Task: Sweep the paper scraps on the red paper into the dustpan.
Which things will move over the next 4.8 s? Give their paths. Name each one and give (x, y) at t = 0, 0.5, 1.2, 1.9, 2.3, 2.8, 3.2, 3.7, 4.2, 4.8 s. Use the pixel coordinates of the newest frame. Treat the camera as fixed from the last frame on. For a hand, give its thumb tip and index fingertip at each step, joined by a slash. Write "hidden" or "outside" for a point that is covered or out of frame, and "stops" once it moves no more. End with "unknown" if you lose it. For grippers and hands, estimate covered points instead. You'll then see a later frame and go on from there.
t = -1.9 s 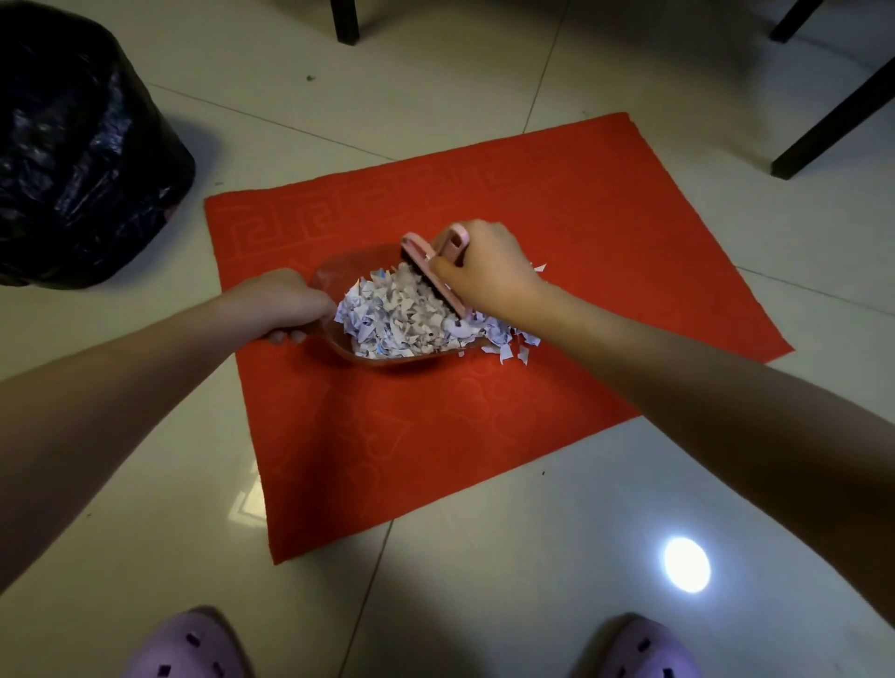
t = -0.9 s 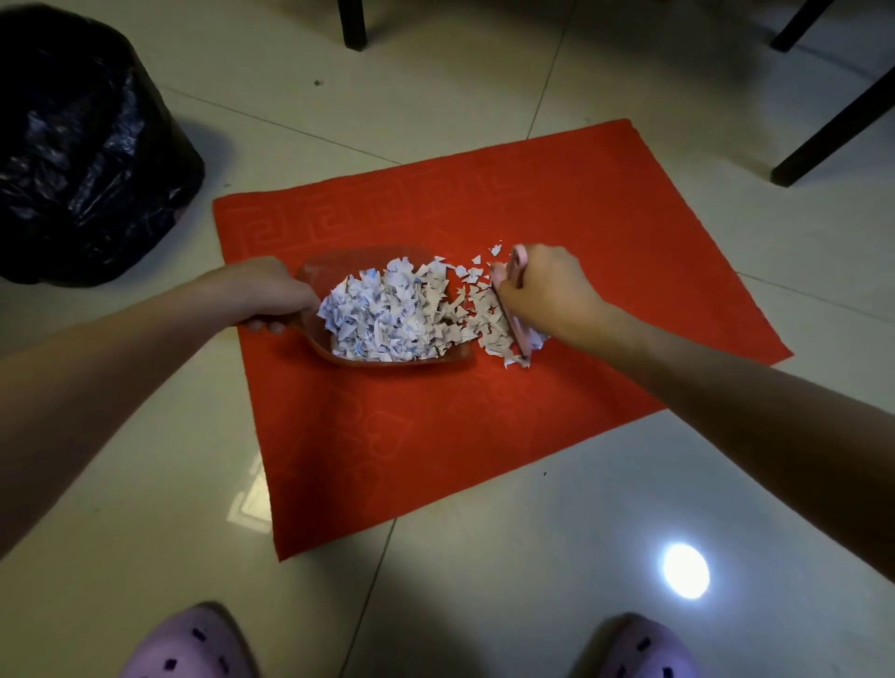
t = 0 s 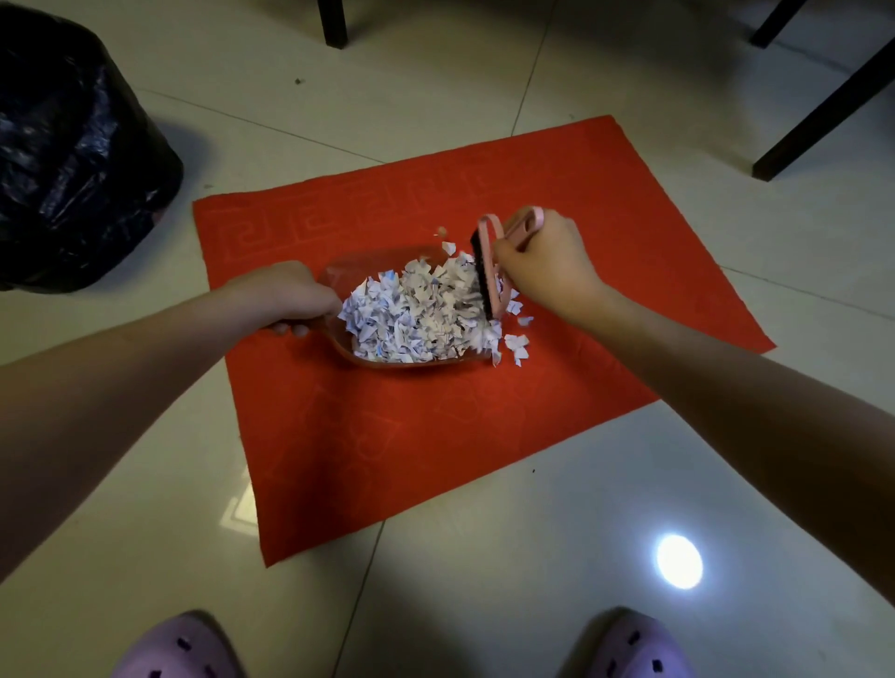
translucent pink dustpan: (400, 306) (390, 301) (393, 299) (389, 306) (359, 292) (350, 304) (355, 302) (373, 303) (376, 305) (382, 302)
small pink hand brush: (494, 261) (513, 240) (455, 265) (427, 275) (462, 191) (441, 222) (495, 231) (508, 273) (532, 278) (502, 242)
pile of white paper scraps: (417, 310) (418, 304) (409, 306) (397, 314) (366, 300) (355, 312) (361, 309) (378, 311) (383, 312) (386, 310)
left hand: (330, 314)/(314, 324) (321, 316)/(310, 323) (325, 316)/(314, 322) (329, 326)/(320, 335) (292, 313)/(287, 324) (277, 323)/(268, 333) (285, 316)/(276, 327) (305, 314)/(295, 327) (312, 311)/(300, 324) (317, 314)/(307, 325)
right hand: (503, 229)/(509, 252) (504, 214)/(522, 247) (459, 257)/(462, 266) (427, 271)/(430, 277) (470, 183)/(465, 170) (442, 225)/(439, 215) (505, 229)/(489, 220) (515, 273)/(505, 263) (528, 268)/(533, 279) (503, 216)/(507, 227)

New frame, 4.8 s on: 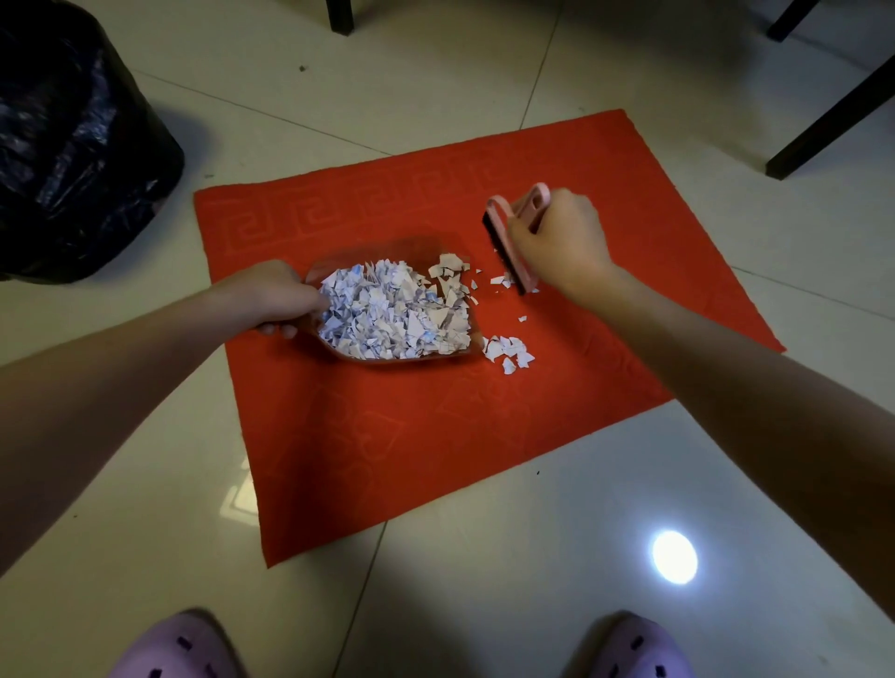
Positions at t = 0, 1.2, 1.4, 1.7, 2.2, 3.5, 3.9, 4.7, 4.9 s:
translucent pink dustpan: (387, 299) (374, 295) (379, 295) (379, 293) (376, 296) (369, 296) (373, 297) (357, 283) (357, 283)
small pink hand brush: (512, 239) (472, 255) (494, 256) (560, 232) (524, 237) (469, 249) (459, 269) (490, 292) (490, 293)
pile of white paper scraps: (392, 308) (380, 303) (385, 303) (385, 302) (384, 306) (373, 306) (378, 307) (362, 290) (362, 291)
left hand: (321, 310)/(310, 322) (303, 314)/(296, 327) (311, 312)/(304, 326) (307, 307)/(298, 318) (304, 310)/(293, 320) (294, 309)/(284, 323) stops
right hand: (513, 213)/(517, 223) (473, 255)/(464, 245) (502, 253)/(490, 243) (560, 210)/(571, 214) (520, 208)/(521, 202) (469, 225)/(467, 218) (457, 247)/(457, 248) (504, 265)/(493, 258) (508, 271)/(497, 260)

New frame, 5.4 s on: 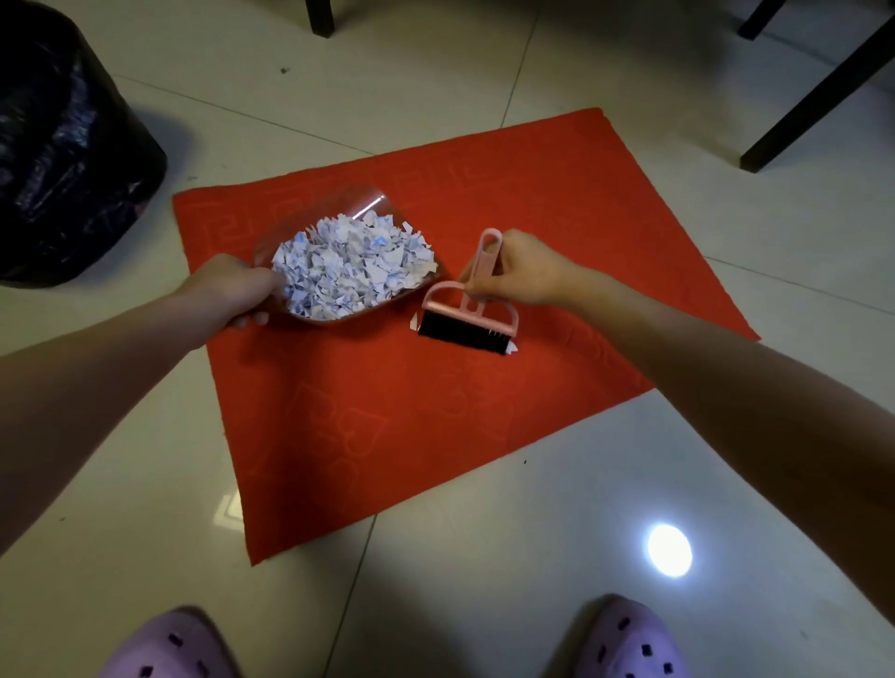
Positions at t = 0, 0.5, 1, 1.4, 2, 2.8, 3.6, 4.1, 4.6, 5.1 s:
translucent pink dustpan: (344, 259) (334, 238) (350, 243) (348, 243) (337, 214) (379, 252) (388, 270) (406, 284) (406, 282) (399, 281)
small pink hand brush: (473, 306) (436, 317) (511, 298) (514, 253) (441, 271) (542, 317) (542, 223) (539, 243) (560, 281) (529, 204)
pile of white paper scraps: (351, 266) (341, 248) (356, 253) (354, 252) (344, 221) (386, 262) (393, 280) (411, 293) stops
left hand: (281, 293)/(277, 304) (272, 282)/(271, 293) (285, 283)/(284, 295) (283, 284)/(282, 297) (286, 265)/(287, 273) (315, 285)/(309, 302) (319, 286)/(308, 310) (339, 300)/(328, 313) (339, 296)/(328, 308) (331, 298)/(320, 310)
right hand: (471, 288)/(463, 286) (438, 294)/(430, 295) (514, 279)/(504, 275) (520, 246)/(513, 237) (450, 245)/(446, 248) (540, 300)/(531, 297) (558, 216)/(551, 204) (528, 209)/(544, 235) (564, 244)/(564, 245) (533, 167)/(535, 172)

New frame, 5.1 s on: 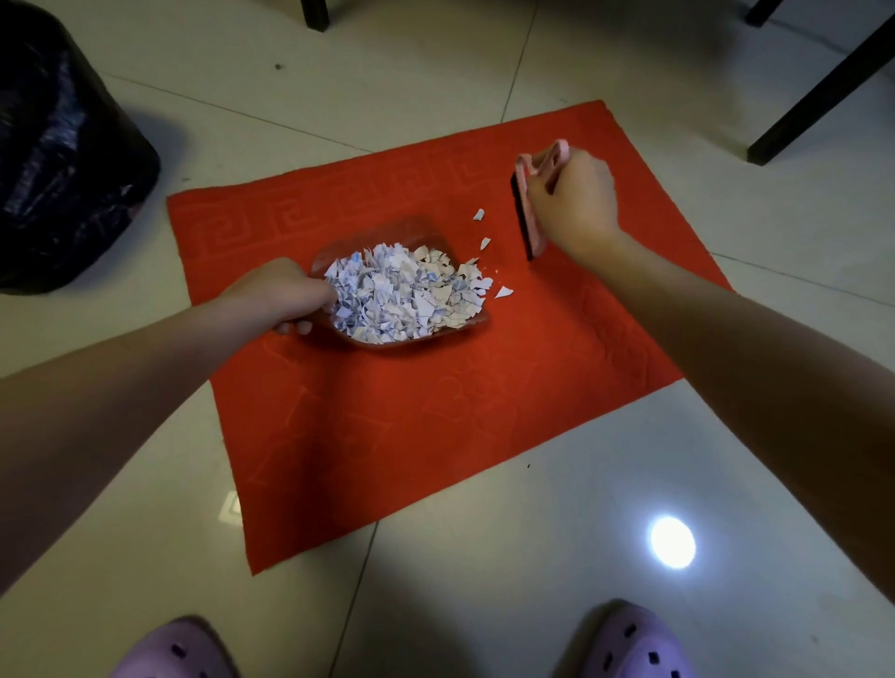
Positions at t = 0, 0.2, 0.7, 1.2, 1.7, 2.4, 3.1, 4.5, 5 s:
small pink hand brush: (531, 203) (501, 187) (513, 231) (513, 235) (511, 267) (528, 237) (552, 243) (532, 266) (509, 250)
right hand: (535, 166)/(537, 169) (499, 172)/(516, 183) (512, 221)/(513, 212) (512, 217)/(523, 223) (510, 226)/(535, 255) (530, 211)/(542, 225) (549, 205)/(565, 245) (520, 229)/(538, 268) (506, 214)/(518, 242)

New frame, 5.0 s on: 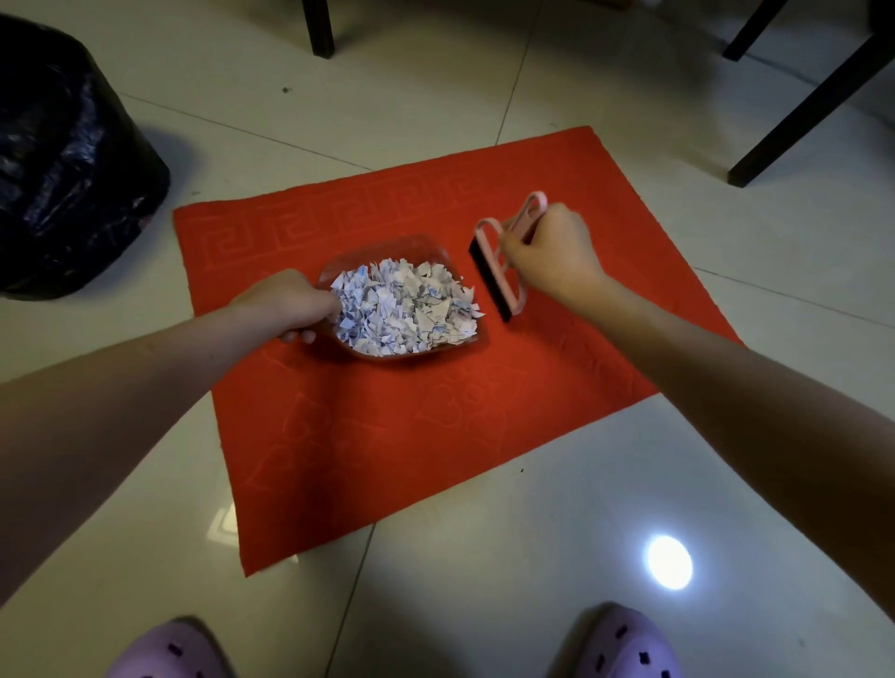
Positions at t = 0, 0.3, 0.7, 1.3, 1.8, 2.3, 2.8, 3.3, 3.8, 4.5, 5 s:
translucent pink dustpan: (399, 299) (369, 297) (339, 308) (363, 304) (334, 310) (343, 309) (330, 309) (331, 310) (334, 310) (333, 310) (346, 307)
small pink hand brush: (502, 261) (514, 255) (463, 268) (471, 263) (484, 276) (508, 299) (478, 264) (438, 276) (433, 284) (439, 270) (448, 268)
pile of white paper scraps: (404, 306) (375, 306) (344, 316) (369, 312) (339, 319) (348, 318) (335, 317) (336, 320) (340, 320) (339, 318) (352, 316)
left hand: (334, 314)/(323, 326) (301, 316)/(293, 331) (267, 326)/(256, 341) (294, 319)/(285, 329) (257, 332)/(247, 341) (272, 326)/(265, 339) (255, 331)/(246, 338) (255, 333)/(248, 345) (261, 333)/(254, 345) (262, 332)/(255, 343) (276, 330)/(267, 340)
right hand: (500, 227)/(511, 254) (504, 222)/(525, 250) (456, 234)/(472, 264) (474, 238)/(477, 257) (474, 243)/(487, 282) (506, 269)/(512, 291) (482, 228)/(485, 248) (433, 250)/(456, 277) (416, 263)/(439, 287) (435, 248)/(450, 266) (451, 249)/(462, 266)

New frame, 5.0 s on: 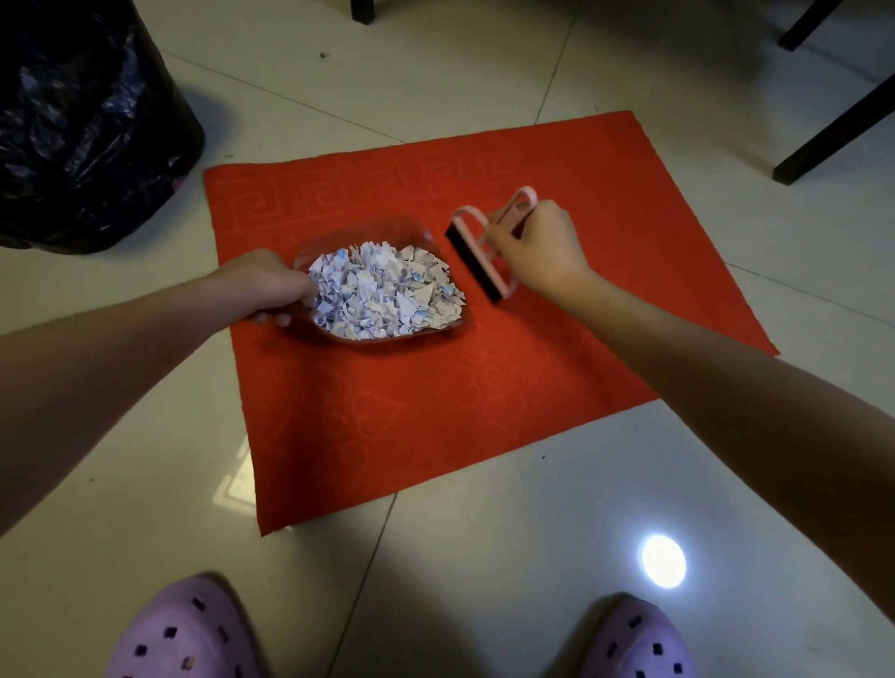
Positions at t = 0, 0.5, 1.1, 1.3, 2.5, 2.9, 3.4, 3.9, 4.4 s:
translucent pink dustpan: (379, 281) (388, 280) (358, 287) (357, 285) (329, 293) (341, 295) (326, 294) (315, 295) (313, 296)
small pink hand brush: (485, 247) (486, 252) (478, 254) (452, 246) (442, 253) (459, 237) (458, 224) (400, 241) (409, 201)
pile of white paper scraps: (385, 291) (393, 290) (362, 297) (361, 295) (335, 305) (347, 303) (332, 305) (322, 306) (321, 306)
left hand: (309, 300)/(300, 309) (318, 299)/(309, 308) (282, 308)/(276, 320) (283, 305)/(277, 317) (254, 322)/(245, 337) (267, 323)/(262, 336) (249, 325)/(243, 338) (240, 331)/(234, 346) (240, 331)/(234, 346)
right hand: (491, 228)/(499, 247) (497, 228)/(499, 246) (465, 223)/(483, 261) (456, 214)/(464, 239) (432, 216)/(450, 257) (456, 206)/(469, 240) (446, 193)/(465, 215) (402, 218)/(412, 235) (392, 185)/(418, 206)

